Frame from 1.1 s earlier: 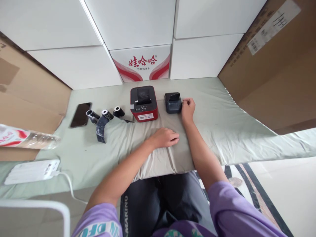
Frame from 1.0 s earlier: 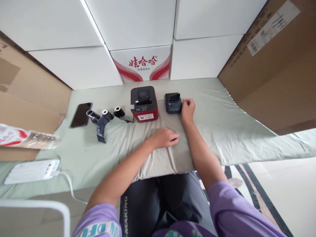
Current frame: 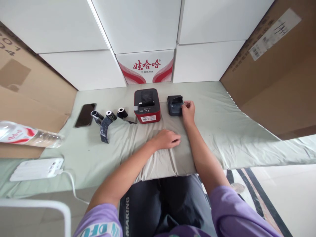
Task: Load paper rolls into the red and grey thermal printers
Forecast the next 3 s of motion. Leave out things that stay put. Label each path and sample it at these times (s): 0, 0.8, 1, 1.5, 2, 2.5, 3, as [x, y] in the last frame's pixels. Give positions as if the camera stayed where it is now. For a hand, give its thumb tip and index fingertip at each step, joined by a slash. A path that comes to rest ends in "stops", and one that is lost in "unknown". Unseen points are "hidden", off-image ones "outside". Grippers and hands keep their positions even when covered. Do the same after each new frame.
small grey thermal printer: [175, 105] [175, 105] [175, 105] [174, 104] [177, 122] stops
left hand: [179, 141]/[174, 143] [179, 141]/[175, 143] [179, 141]/[175, 143] [178, 140]/[175, 142] [167, 127]/[169, 116] stops
right hand: [182, 106]/[184, 103] [181, 107]/[183, 102] [180, 107]/[182, 102] [168, 111]/[183, 99] [172, 128]/[185, 114] stops

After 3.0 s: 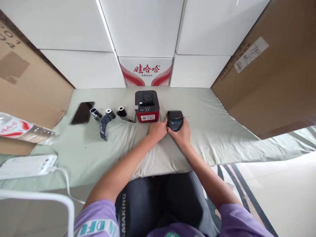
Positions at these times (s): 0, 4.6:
right hand: [168, 127]/[181, 117] [118, 96]/[113, 95]

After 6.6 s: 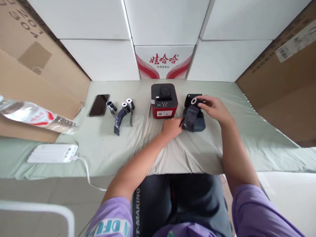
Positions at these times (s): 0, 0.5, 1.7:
black paper roll with white core: [196, 104] [195, 111] [194, 115]
right hand: [197, 104]/[193, 99] [195, 112]/[190, 107] [202, 99]/[200, 95]

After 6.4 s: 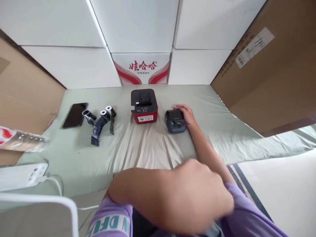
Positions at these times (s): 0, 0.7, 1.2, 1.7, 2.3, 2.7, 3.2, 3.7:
left hand: [208, 193]/[210, 199] [168, 128]/[166, 117] [164, 130]/[167, 118] stops
right hand: [180, 109]/[177, 106] [180, 105]/[177, 108] [183, 104]/[178, 107] [185, 103]/[178, 107] [182, 113]/[176, 109] [181, 111]/[179, 105] [179, 106]/[178, 105] [176, 118]/[173, 115]

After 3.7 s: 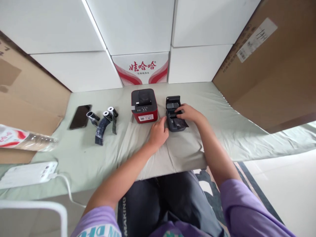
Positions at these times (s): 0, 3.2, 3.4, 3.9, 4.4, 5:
black paper roll with long patterned tail: [106, 118] [173, 107] [176, 110] [174, 111] [174, 115] [180, 123]
black paper roll with white core: [175, 115] [120, 112] stops
left hand: [164, 129]/[168, 117] [166, 128]/[169, 119] [167, 126]/[166, 114] [171, 128]/[175, 125] [172, 131]/[176, 125] [174, 130]/[180, 123]
right hand: [176, 116]/[174, 113] [175, 104]/[175, 98] [179, 110]/[177, 104] [176, 113]/[170, 108] [179, 112]/[172, 113] [183, 99]/[181, 101]

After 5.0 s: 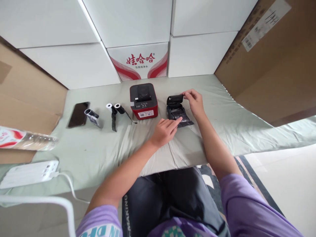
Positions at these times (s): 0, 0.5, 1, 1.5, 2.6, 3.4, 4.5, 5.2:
left hand: [175, 125]/[182, 118] [166, 123]/[173, 109] [167, 122]/[172, 109] [168, 123]/[170, 115] [165, 122]/[168, 113] stops
right hand: [184, 93]/[183, 95] [178, 108]/[174, 103] [178, 110]/[173, 104] [187, 94]/[186, 97] [183, 99]/[183, 102] [182, 96]/[177, 105] [185, 109]/[175, 103] [181, 101]/[180, 96]

